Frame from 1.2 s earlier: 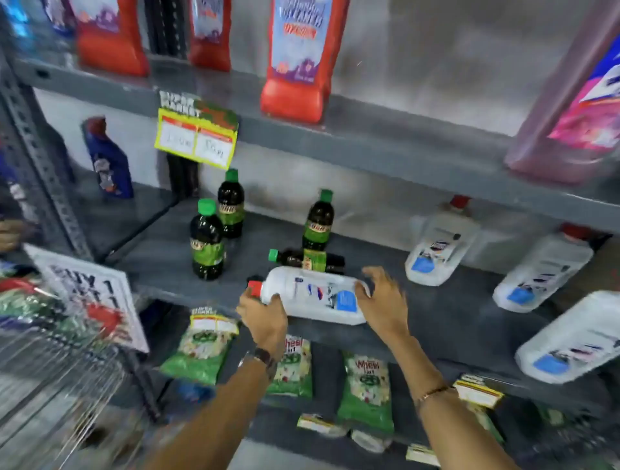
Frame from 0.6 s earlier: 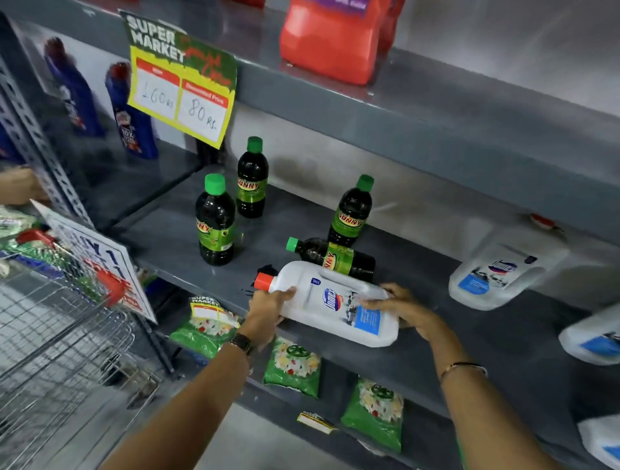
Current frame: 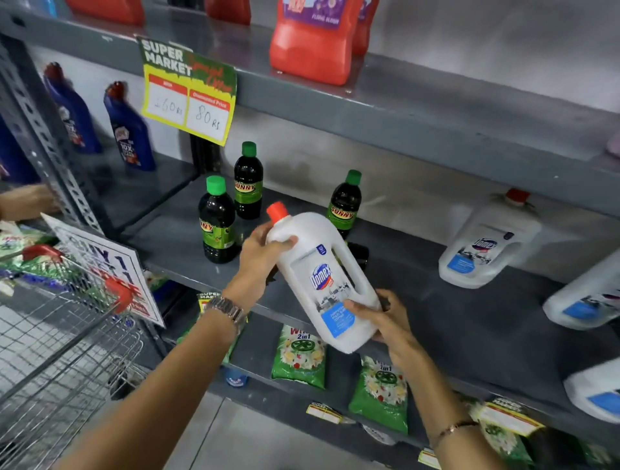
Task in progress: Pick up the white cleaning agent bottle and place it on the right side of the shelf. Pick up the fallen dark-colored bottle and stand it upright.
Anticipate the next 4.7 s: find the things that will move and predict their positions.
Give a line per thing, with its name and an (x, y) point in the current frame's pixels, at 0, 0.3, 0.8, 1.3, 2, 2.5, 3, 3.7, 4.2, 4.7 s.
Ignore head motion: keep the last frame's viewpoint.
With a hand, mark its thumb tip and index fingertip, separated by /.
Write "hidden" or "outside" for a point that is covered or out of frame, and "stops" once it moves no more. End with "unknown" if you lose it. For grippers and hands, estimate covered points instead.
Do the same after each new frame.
white Domex bottle with red cap: (323, 279) (335, 272) (366, 285) (507, 303) (530, 314) stops
dark Sunny bottle with green cap: (355, 255) (355, 255) (355, 255) (355, 255) (355, 255) (330, 249) (332, 281) (338, 284) (342, 274) (351, 252)
left hand: (298, 238)/(285, 225) (320, 228)/(308, 197) (355, 245)/(351, 204) (507, 276)/(503, 243) (491, 293)/(475, 242) (297, 250)/(288, 249) (316, 242)/(312, 241) (351, 224)/(354, 218) (351, 241)/(356, 221) (349, 240)/(352, 221)
right hand: (345, 307)/(364, 293) (334, 322)/(363, 302) (352, 338)/(388, 322) (481, 345)/(519, 343) (475, 358)/(525, 357) (337, 268)/(350, 237) (326, 291)/(333, 294) (340, 326)/(320, 304) (333, 316)/(328, 295) (335, 291)/(342, 266)

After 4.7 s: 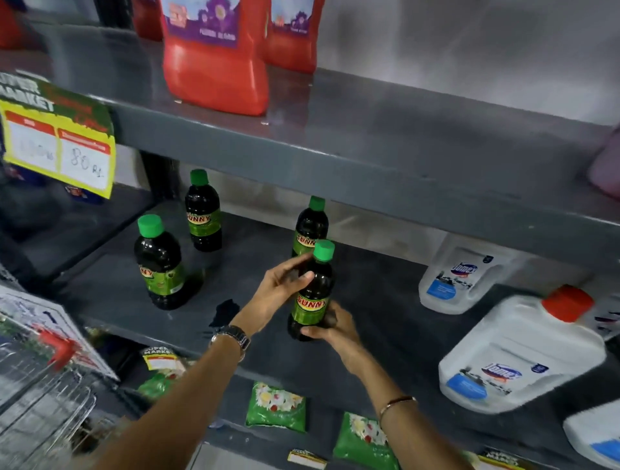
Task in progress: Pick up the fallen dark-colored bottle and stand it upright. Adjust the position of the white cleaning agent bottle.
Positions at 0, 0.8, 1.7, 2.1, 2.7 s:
dark Sunny bottle with green cap: (312, 294) (309, 294) (288, 296) stops
left hand: (311, 278)/(314, 254) (297, 339)/(295, 303) (273, 333)/(274, 303) (254, 340)/(252, 310) (431, 377)/(426, 352)
right hand: (300, 335)/(308, 304) (297, 337)/(312, 307) (275, 341)/(293, 313) (290, 346)/(312, 314) (535, 413)/(556, 404)

